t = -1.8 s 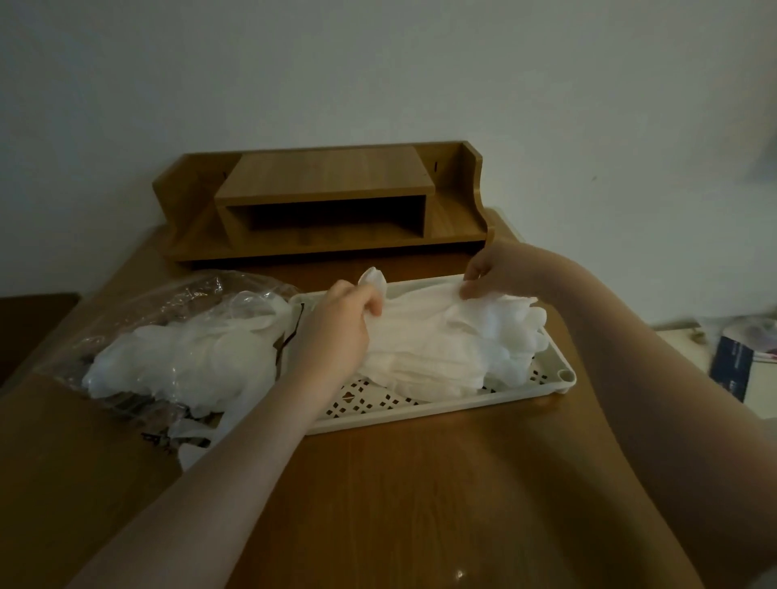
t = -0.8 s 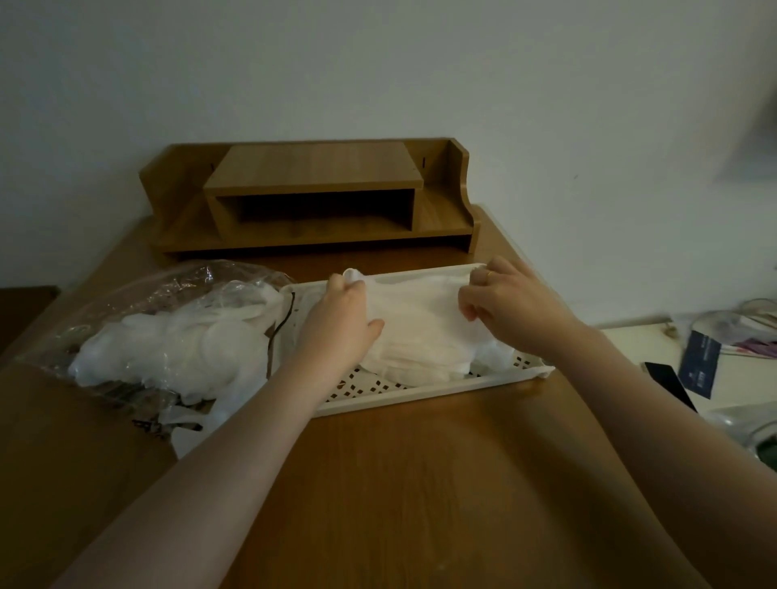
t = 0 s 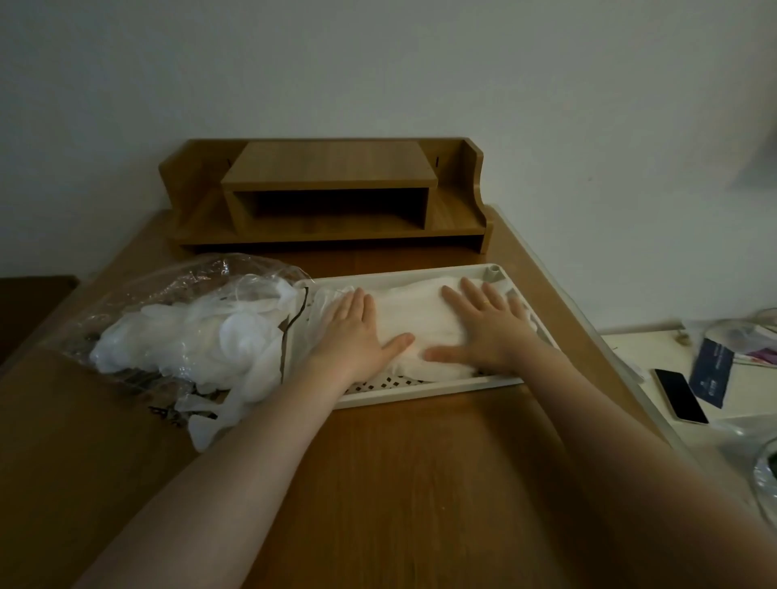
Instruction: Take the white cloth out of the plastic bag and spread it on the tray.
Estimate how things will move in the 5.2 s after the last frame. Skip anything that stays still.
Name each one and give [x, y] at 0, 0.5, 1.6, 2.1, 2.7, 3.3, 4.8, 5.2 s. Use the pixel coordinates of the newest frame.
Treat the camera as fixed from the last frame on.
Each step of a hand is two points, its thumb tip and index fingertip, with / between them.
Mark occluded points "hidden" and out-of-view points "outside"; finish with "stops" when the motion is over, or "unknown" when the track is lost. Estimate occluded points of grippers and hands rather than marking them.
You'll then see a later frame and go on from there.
white disposable glove: [415, 316] [381, 342] [381, 342] [381, 342] [381, 342] [381, 342] hidden hidden
white disposable glove: [249, 386] [249, 386] [308, 333] [333, 337] [421, 343] [459, 196] [420, 317] [419, 321]
clear plastic bag of gloves: [185, 334] [185, 334] [160, 333] stops
left hand: [411, 333]/[366, 288] [371, 324]/[373, 290] [261, 297]/[273, 326] [303, 288]/[317, 271] [384, 290]/[394, 289] [396, 181]/[402, 184] [415, 325]/[369, 280] [303, 296]/[315, 271]
right hand: [423, 351]/[442, 282] [403, 286]/[421, 261] [335, 289]/[324, 288] [315, 280]/[309, 287] [386, 293]/[377, 298] [499, 179]/[495, 186] [423, 343]/[455, 285] [336, 303]/[327, 301]

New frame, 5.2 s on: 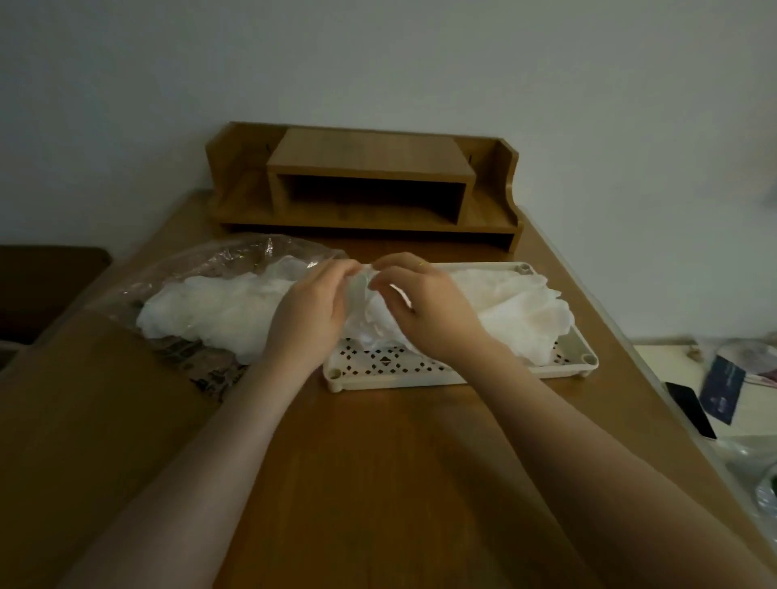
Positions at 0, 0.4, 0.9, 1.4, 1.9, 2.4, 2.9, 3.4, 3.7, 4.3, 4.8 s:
white disposable glove: hidden [298, 296] [304, 298] [316, 288] [359, 277] [437, 288] [435, 277] [461, 313] [456, 332] [461, 312] [488, 206]
clear plastic bag of gloves: [216, 310] [200, 303] [199, 304] [202, 302] [201, 302] [217, 305] stops
left hand: [347, 278]/[358, 255] [272, 268]/[291, 259] [279, 278]/[303, 268] [317, 294]/[308, 272] [301, 272]/[300, 300] [434, 292]/[416, 214] [406, 220]/[429, 232] [439, 255]/[385, 211] [419, 241]/[427, 265] [414, 214]/[426, 231] [434, 180]/[435, 193]
right hand: [380, 286]/[369, 285] [320, 297]/[313, 284] [324, 296]/[317, 282] [329, 267]/[330, 268] [393, 224]/[394, 250] [447, 237]/[437, 218] [466, 253]/[451, 255] [454, 236]/[447, 260] [443, 279]/[431, 290] [489, 284]/[460, 291] [534, 176]/[524, 175]

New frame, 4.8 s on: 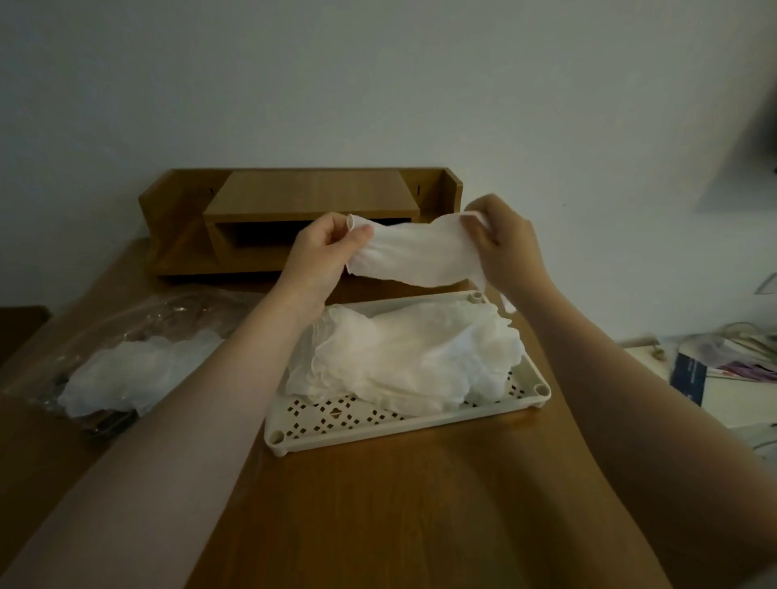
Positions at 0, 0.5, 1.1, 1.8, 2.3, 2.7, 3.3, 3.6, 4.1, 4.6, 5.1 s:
white disposable glove: [419, 251] [406, 348] [399, 350] [387, 361] stops
white disposable glove: hidden hidden hidden hidden [239, 385] [227, 382] [255, 334] [329, 338] [371, 353] [428, 329] [430, 314]
clear plastic bag of gloves: [140, 364] [140, 364] [140, 364] [140, 364] [130, 369] [123, 365] [141, 368] [147, 361] stops
left hand: [369, 224]/[370, 237] [337, 338]/[337, 358] [393, 359]/[371, 316] [357, 348]/[371, 323] [214, 333]/[223, 297] [223, 329]/[239, 300] [224, 360]/[234, 341] [248, 353]/[265, 311] [396, 281]/[399, 297] [389, 261]/[393, 266] [382, 251]/[398, 273]
right hand: [468, 212]/[461, 212] [438, 343]/[431, 345] [396, 388]/[414, 314] [369, 356]/[396, 295] [259, 373]/[255, 365] [238, 347]/[236, 353] [314, 284]/[297, 297] [382, 258]/[341, 271] [399, 248]/[381, 250] [446, 276]/[427, 293] [442, 314]/[438, 316]

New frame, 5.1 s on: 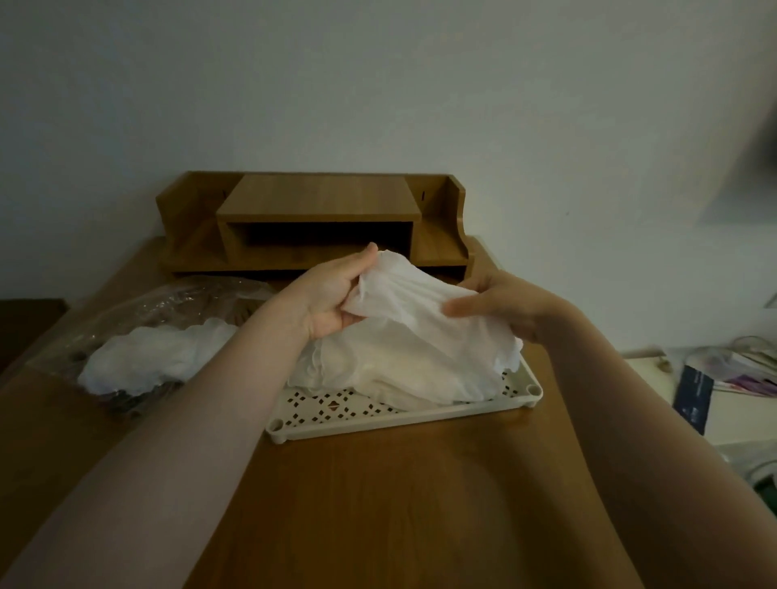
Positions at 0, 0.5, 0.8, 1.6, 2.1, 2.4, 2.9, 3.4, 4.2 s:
white disposable glove: [425, 310] [410, 334] [398, 347] [397, 347] [384, 353] stops
white disposable glove: hidden hidden hidden hidden hidden hidden [237, 363] [256, 342] [280, 345]
clear plastic bag of gloves: [155, 346] [155, 346] [155, 346] [155, 346] [155, 346] [149, 350] [152, 348] [157, 346] [138, 356]
left hand: [382, 250]/[397, 271] [361, 328]/[362, 330] [334, 348]/[337, 370] [392, 383]/[348, 313] [340, 330]/[362, 308] [241, 326]/[254, 327] [221, 325]/[249, 314] [261, 339]/[269, 317] [260, 337]/[275, 312]
right hand: [438, 311]/[435, 314] [460, 324]/[438, 317] [436, 364]/[427, 361] [416, 393]/[438, 306] [354, 351]/[381, 279] [270, 349]/[247, 344] [251, 365]/[250, 365] [267, 329]/[264, 340] [273, 322]/[277, 333]

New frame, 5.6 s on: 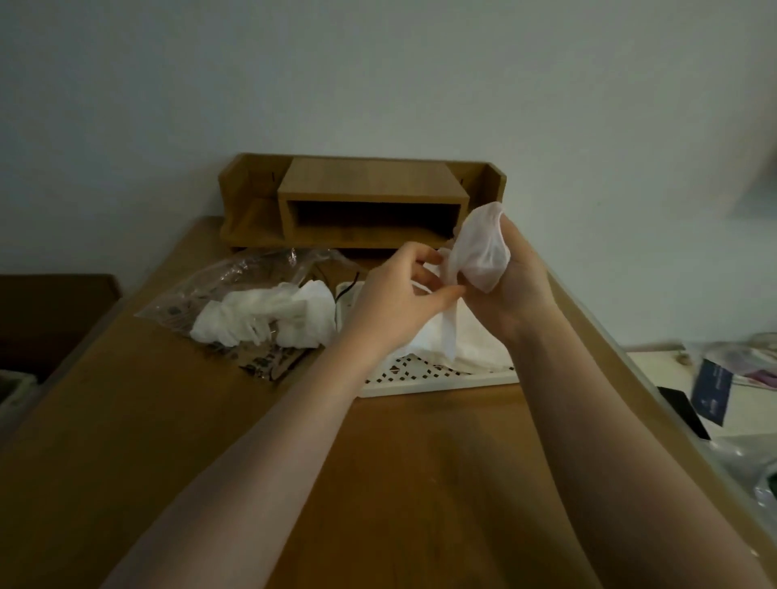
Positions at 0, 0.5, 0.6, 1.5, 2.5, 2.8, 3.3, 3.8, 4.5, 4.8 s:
white disposable glove: [476, 255] [477, 319] [479, 317] [472, 277] [462, 326] [456, 315] [455, 327] [455, 319] [465, 318] [465, 318]
clear plastic bag of gloves: [257, 310] [257, 310] [257, 310] [257, 310] [257, 310] [257, 310] [257, 310] [257, 310] [237, 306] [231, 306]
left hand: [471, 282]/[446, 251] [461, 253]/[481, 273] [459, 266]/[473, 283] [405, 230]/[426, 228] [418, 272]/[416, 281] [404, 269]/[389, 274] [440, 273]/[446, 248] [446, 341]/[411, 294] [315, 328]/[302, 281] [314, 313]/[304, 293]
right hand: [488, 214]/[454, 223] [532, 230]/[520, 231] [529, 224]/[515, 232] [492, 251]/[493, 265] [485, 319]/[483, 321] [496, 294]/[488, 306] [454, 282]/[446, 267] [453, 339]/[481, 290] [314, 317]/[314, 300] [316, 303]/[316, 306]

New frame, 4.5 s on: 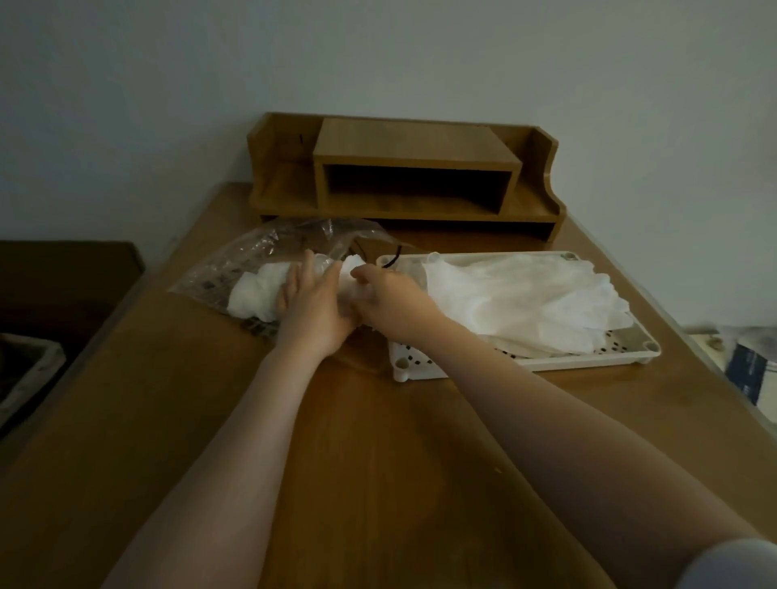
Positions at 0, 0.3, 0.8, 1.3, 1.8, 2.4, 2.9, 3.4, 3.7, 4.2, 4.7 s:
white disposable glove: [350, 277] [351, 281] [360, 297] [357, 304] [362, 308] [375, 284] [448, 247] [543, 234] [584, 238] [546, 288] [509, 297]
left hand: [354, 305]/[340, 254] [354, 289]/[342, 266] [371, 307]/[371, 309] [356, 308]/[363, 284] [361, 289]/[357, 291] [340, 301]/[332, 297] [364, 282]/[354, 222] [591, 170]/[576, 178] [561, 150]/[576, 164] [509, 229]/[510, 240] [438, 259]/[421, 261]
right hand: [356, 293]/[353, 274] [357, 278]/[355, 281] [368, 273]/[360, 251] [375, 288]/[368, 288] [370, 295]/[366, 290] [389, 250]/[396, 261] [501, 203]/[483, 175] [553, 181]/[525, 181] [589, 220]/[567, 230] [566, 264]/[557, 286] [564, 243]/[565, 255]

